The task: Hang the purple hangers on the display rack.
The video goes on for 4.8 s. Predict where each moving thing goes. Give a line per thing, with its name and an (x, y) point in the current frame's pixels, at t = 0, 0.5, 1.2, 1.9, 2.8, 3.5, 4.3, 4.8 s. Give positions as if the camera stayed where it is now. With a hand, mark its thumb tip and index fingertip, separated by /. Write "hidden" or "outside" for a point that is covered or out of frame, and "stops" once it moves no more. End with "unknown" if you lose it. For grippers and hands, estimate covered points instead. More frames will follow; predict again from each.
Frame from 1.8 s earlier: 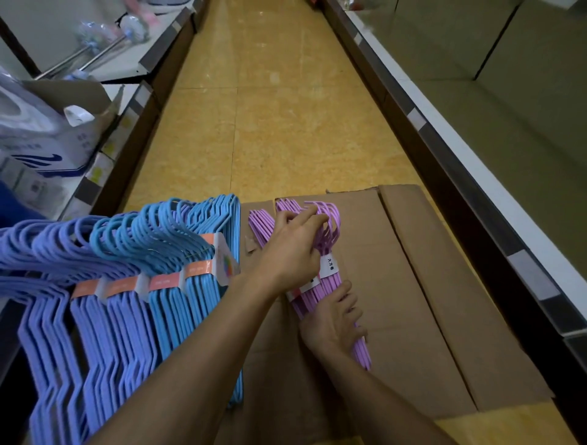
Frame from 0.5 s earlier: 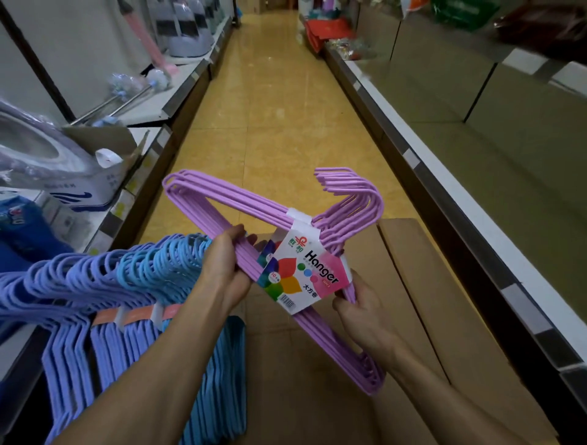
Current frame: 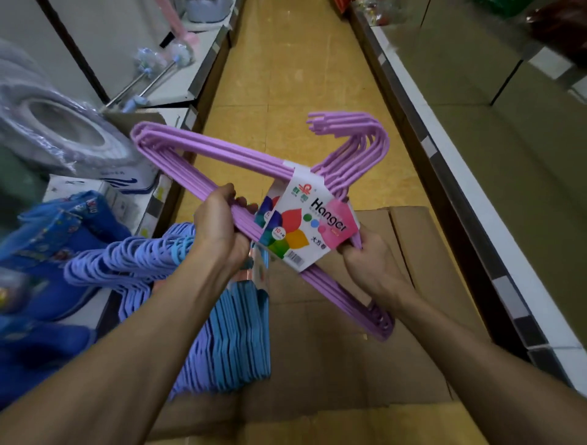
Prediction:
bundle of purple hangers: (303, 220) (268, 17) hidden hidden hidden hidden hidden hidden

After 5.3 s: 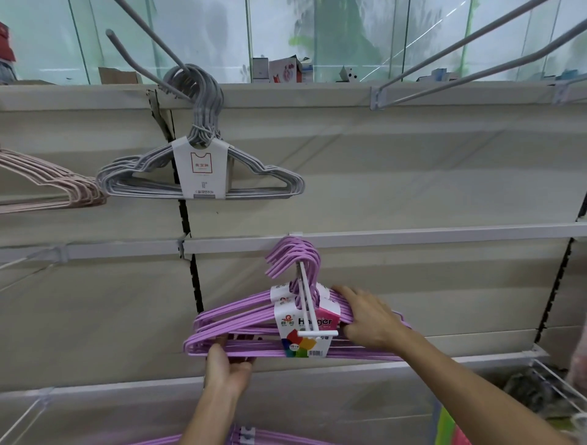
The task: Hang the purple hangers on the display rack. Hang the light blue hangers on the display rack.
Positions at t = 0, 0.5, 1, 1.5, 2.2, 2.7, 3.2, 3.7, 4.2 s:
bundle of purple hangers: (305, 321) (310, 321) (310, 302) (310, 302) hidden hidden hidden hidden hidden
left hand: (237, 328)/(238, 320) (256, 365)/(264, 366) (376, 419)/(393, 427) outside unknown
right hand: (341, 325)/(333, 285) (333, 341)/(342, 292) (488, 362)/(484, 334) unknown

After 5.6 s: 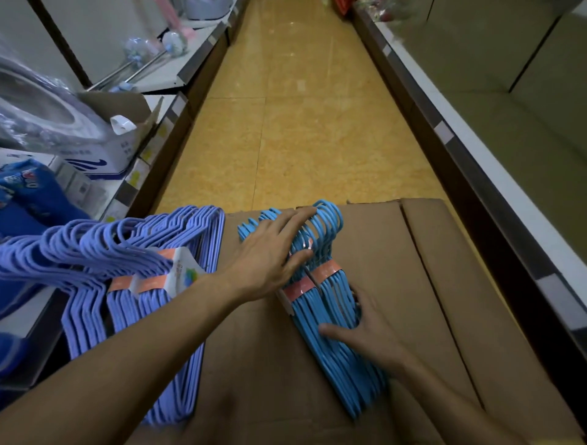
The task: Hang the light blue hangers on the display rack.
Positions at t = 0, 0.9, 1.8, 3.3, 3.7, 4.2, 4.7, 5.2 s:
bundle of light blue hangers: (314, 283) (323, 277) (294, 197) hidden hidden hidden hidden hidden
left hand: (311, 249)/(313, 206) (304, 220)/(297, 195) (222, 158)/(224, 170) unknown
right hand: (317, 324)/(338, 282) (334, 319)/(359, 272) (341, 249)/(340, 227) unknown

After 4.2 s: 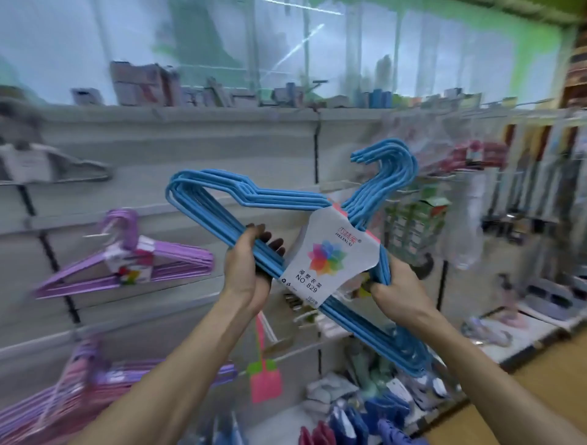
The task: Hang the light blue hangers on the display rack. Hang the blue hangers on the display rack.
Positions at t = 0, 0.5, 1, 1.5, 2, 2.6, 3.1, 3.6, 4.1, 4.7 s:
bundle of light blue hangers: (328, 255) (87, 279) outside outside outside outside outside outside outside outside
left hand: (265, 228)/(265, 231) (6, 254)/(7, 256) outside outside outside outside outside outside outside outside
right hand: (367, 285)/(357, 258) (179, 296)/(166, 273) outside outside outside outside outside outside outside outside

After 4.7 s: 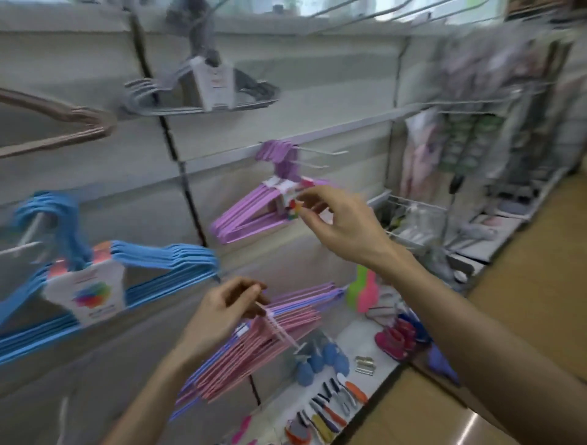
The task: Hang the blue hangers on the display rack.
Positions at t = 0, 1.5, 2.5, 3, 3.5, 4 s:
bundle of periwinkle blue hangers: (444, 364) (444, 364) (444, 364) (444, 364) (450, 345) (456, 350)
left hand: (254, 289)/(265, 291) (542, 234)/(552, 236) (477, 290)/(481, 286) (461, 318)/(464, 314) (458, 323)/(462, 318) (467, 325)/(471, 318)
right hand: (303, 210)/(299, 200) outside (517, 329)/(515, 329) (474, 354)/(476, 355) (453, 346)/(452, 347) (461, 348)/(459, 349)

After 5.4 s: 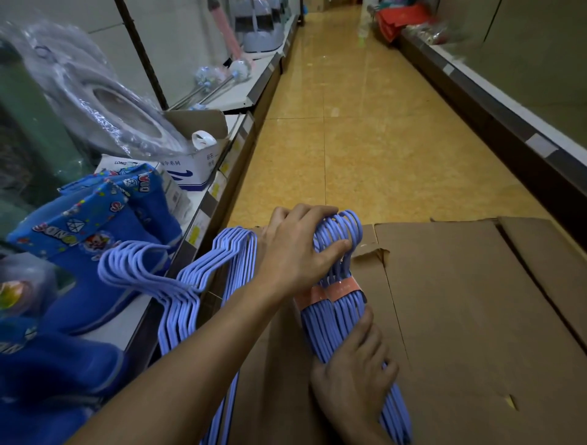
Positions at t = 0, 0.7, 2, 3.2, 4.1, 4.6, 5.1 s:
bundle of periwinkle blue hangers: (330, 295) (333, 273) hidden hidden hidden hidden hidden
left hand: (349, 238)/(336, 205) (255, 235)/(247, 234) unknown
right hand: (303, 378)/(365, 318) (350, 323)/(382, 274) unknown

